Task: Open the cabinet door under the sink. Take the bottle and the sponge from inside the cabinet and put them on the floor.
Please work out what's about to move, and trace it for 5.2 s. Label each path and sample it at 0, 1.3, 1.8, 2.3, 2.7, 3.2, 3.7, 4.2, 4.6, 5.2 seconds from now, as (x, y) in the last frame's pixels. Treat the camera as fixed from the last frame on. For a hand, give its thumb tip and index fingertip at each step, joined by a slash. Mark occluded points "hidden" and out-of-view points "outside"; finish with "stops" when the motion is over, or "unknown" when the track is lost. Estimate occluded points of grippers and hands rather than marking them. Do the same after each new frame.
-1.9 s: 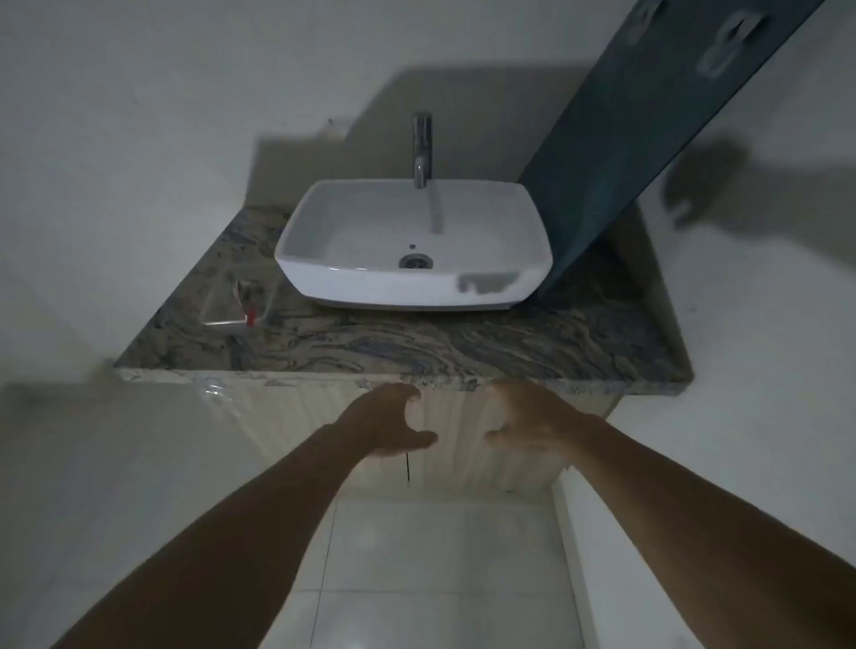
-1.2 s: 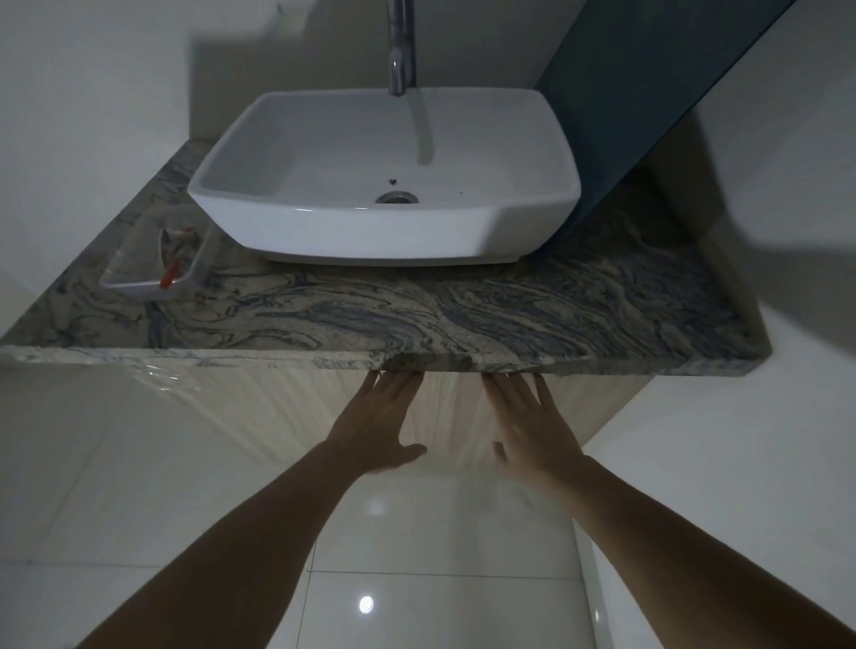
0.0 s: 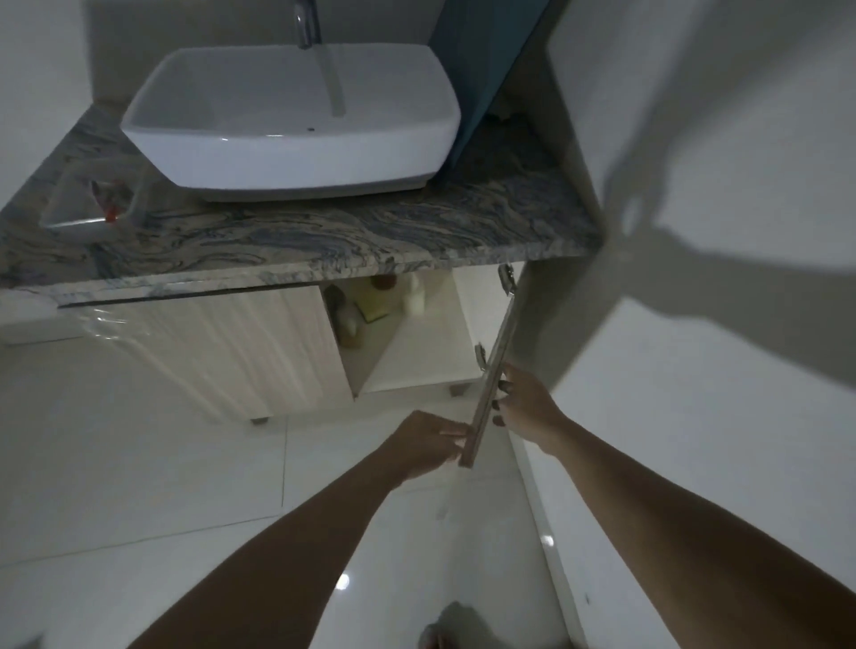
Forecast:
light wood cabinet door: (495, 368) (540, 369) stops
light wood cabinet door: (227, 351) (227, 351) (227, 351) (224, 348) (211, 393) (83, 459) (41, 478) (39, 470) (88, 462) (88, 462)
left hand: (453, 456)/(472, 430) (349, 392)/(325, 330) (227, 359)/(218, 301) (223, 352)/(216, 293) (197, 405)/(184, 348) (4, 563)/(41, 545) outside outside (210, 383)/(194, 347) (349, 361)/(337, 333)
right hand: (497, 401)/(483, 372) (414, 370)/(416, 303) (278, 340)/(277, 281) (299, 335)/(284, 289) (266, 380)/(250, 384) (40, 530)/(46, 472) outside (90, 434)/(91, 377) (272, 371)/(279, 325) (383, 354)/(388, 325)

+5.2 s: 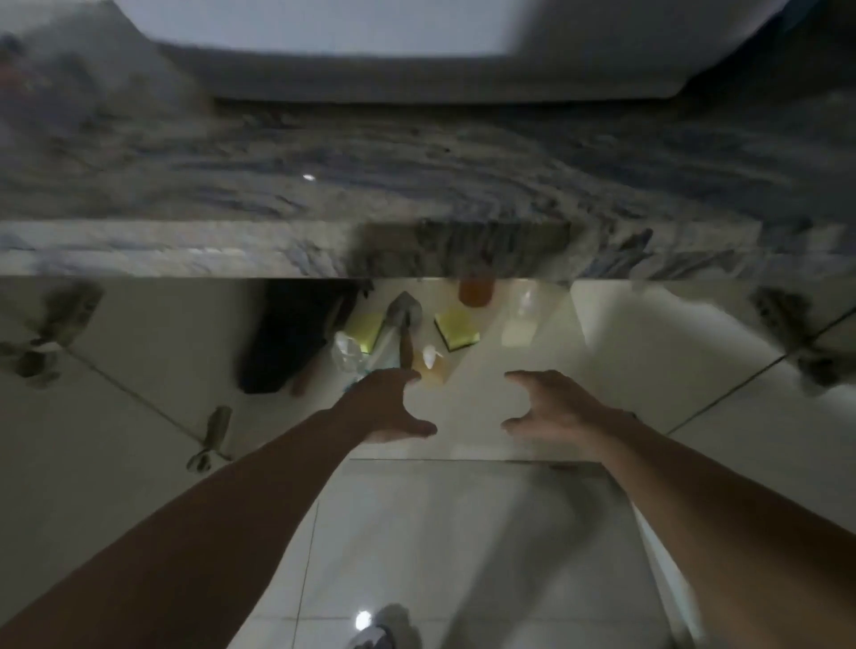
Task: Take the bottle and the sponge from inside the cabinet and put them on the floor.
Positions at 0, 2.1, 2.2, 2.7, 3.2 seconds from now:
large orange soap pump bottle: (476, 290) (475, 283) (474, 281) (467, 289) (521, 374)
left hand: (439, 431)/(418, 373) (471, 247)/(469, 256) (465, 245)/(464, 254) (459, 268)/(460, 265) (520, 339)/(511, 336)
right hand: (499, 426)/(504, 370) (489, 254)/(489, 256) (485, 253)/(492, 251) (480, 273)/(485, 273) (551, 347)/(561, 339)

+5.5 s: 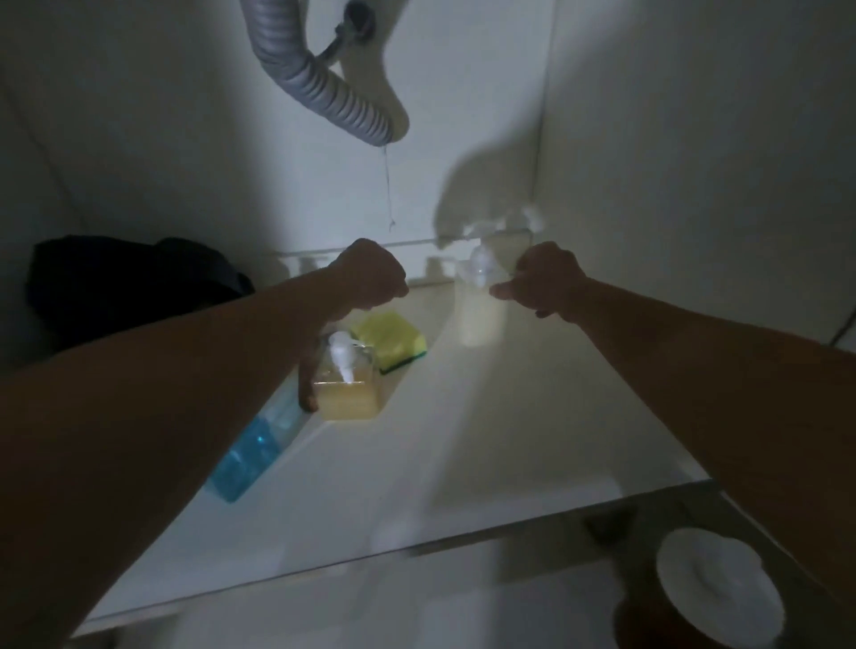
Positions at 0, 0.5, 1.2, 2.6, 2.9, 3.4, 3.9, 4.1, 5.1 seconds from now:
cream soap pump bottle: (480, 305) (479, 306) (427, 308) (566, 519) (605, 644) outside outside outside outside
small clear pump bottle: (162, 371) (162, 371) (162, 371) (433, 540) outside outside outside outside outside
left hand: (396, 274)/(400, 274) (383, 332)/(379, 330) (208, 277)/(221, 281) (449, 556)/(424, 496) outside/(505, 644) outside outside outside (359, 471)/(337, 444)
right hand: (487, 288)/(518, 282) (458, 293)/(493, 271) (408, 302)/(433, 258) (566, 519)/(571, 425) outside/(611, 597) outside/(628, 644) outside/(643, 637) outside/(640, 635) (434, 426)/(441, 395)

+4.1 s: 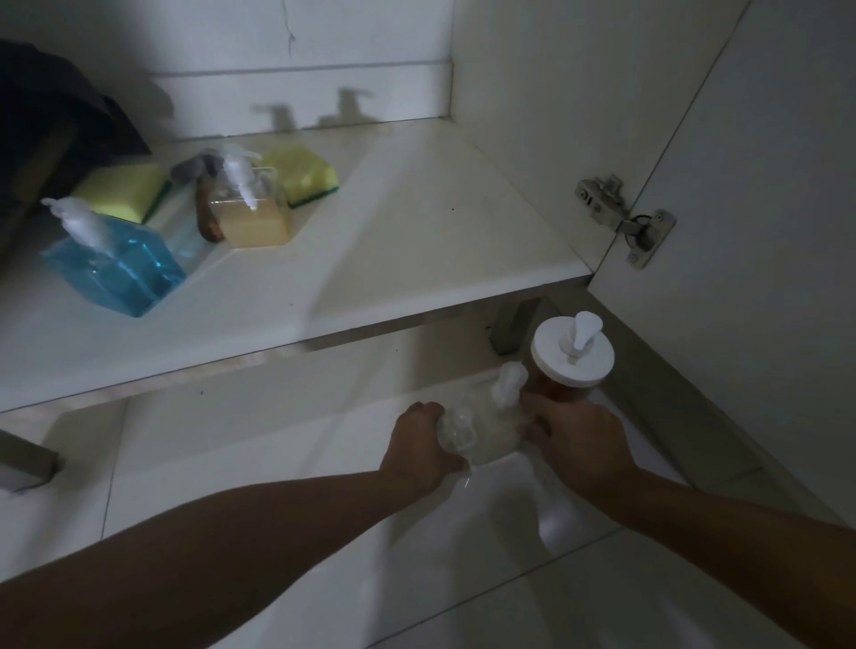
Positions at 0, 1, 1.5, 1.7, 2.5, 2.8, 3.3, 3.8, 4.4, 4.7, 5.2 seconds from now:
blue square soap dispenser: (115, 264) (115, 264) (101, 262) (118, 263) (291, 474) (338, 510) (351, 505) (357, 493) stops
yellow square soap dispenser: (251, 210) (251, 210) (249, 208) (249, 210) (393, 451) (423, 482) (409, 470) (411, 468) (418, 466) stops
left hand: (474, 470)/(447, 423) (249, 247)/(228, 234) (134, 271)/(68, 259) (150, 285)/(101, 255) (282, 527)/(280, 447) (330, 558)/(327, 492) (349, 553)/(332, 477) (352, 539)/(332, 483) (309, 434)/(298, 417) (180, 219)/(168, 216) (161, 199)/(103, 168)
right hand: (520, 419)/(513, 394) (325, 213)/(333, 189) (254, 232)/(259, 177) (249, 233)/(262, 179) (376, 484)/(400, 428) (399, 519)/(430, 481) (384, 504)/(422, 476) (413, 492)/(418, 450) (357, 361)/(363, 326) (270, 212)/(287, 198) (265, 186)/(278, 155)

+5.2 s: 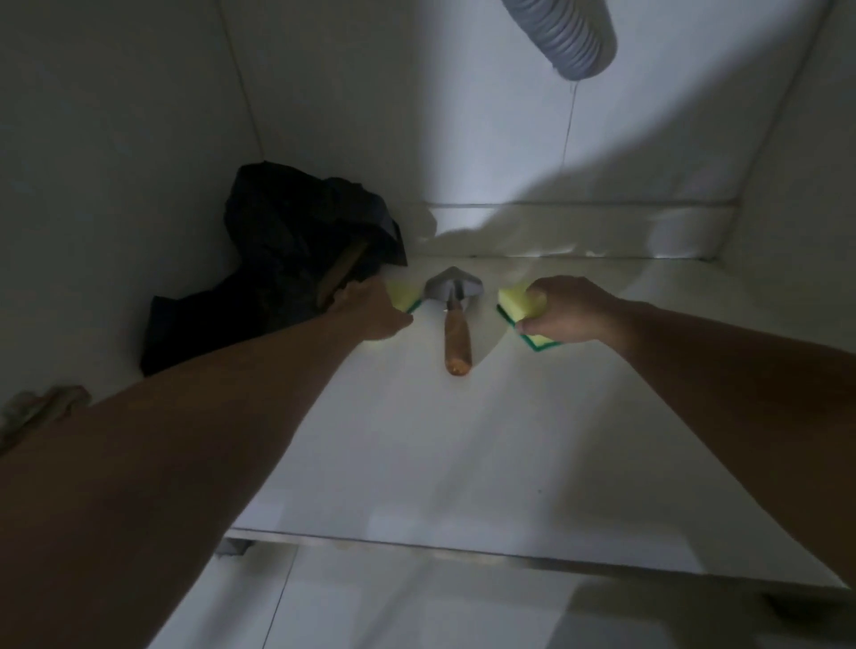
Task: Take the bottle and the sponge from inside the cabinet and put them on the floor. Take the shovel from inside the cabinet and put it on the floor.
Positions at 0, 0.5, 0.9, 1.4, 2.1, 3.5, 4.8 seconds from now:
yellow and green sponge: (528, 317) (544, 321) (489, 385) outside outside outside outside
yellow and green sponge: (395, 305) (376, 318) (295, 468) outside outside outside outside
small hoe with long wooden handle: (342, 270) (342, 270) (342, 270) (342, 270) (342, 270) (342, 270) (369, 279)
left hand: (415, 319)/(377, 282) (406, 325)/(338, 265) (345, 501)/(291, 444) outside outside outside (319, 336)/(288, 301)
right hand: (516, 324)/(530, 291) (537, 331)/(540, 297) (470, 456)/(469, 386) outside outside outside/(442, 598) (438, 313)/(443, 298)

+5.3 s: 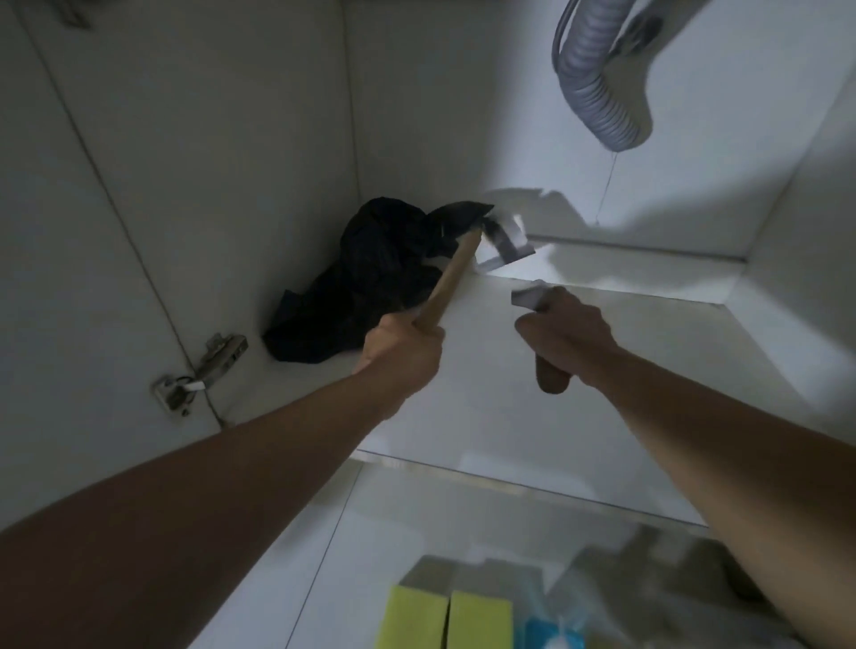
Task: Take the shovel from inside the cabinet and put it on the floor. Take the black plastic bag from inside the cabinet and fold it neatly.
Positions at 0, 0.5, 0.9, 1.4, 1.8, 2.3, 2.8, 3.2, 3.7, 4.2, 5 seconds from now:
hand shovel with short wooden handle: (546, 335) (510, 439) (369, 592) outside (372, 639) (365, 622) (365, 622) (365, 622) hidden hidden hidden
small hoe with long wooden handle: (452, 278) (406, 355) (290, 521) (289, 597) (308, 583) (299, 606) (299, 606) (299, 606) hidden hidden hidden
black plastic bag: (368, 278) (368, 278) (368, 278) (368, 278) (368, 278) (368, 278) (368, 278) (379, 274) (375, 283) (379, 285) (376, 310)
left hand: (436, 321)/(424, 327) (274, 541)/(290, 509) outside outside outside outside (284, 469)/(273, 414) (353, 349)/(317, 290) (362, 350)/(332, 297) (354, 316)/(340, 292) (346, 344)/(353, 322)
right hand: (530, 328)/(526, 305) (461, 482)/(444, 441) outside/(277, 645) outside outside/(325, 643) outside (354, 454)/(394, 418) (413, 317)/(421, 281) (390, 323)/(368, 249) (384, 312)/(370, 297) (381, 338)/(371, 308)

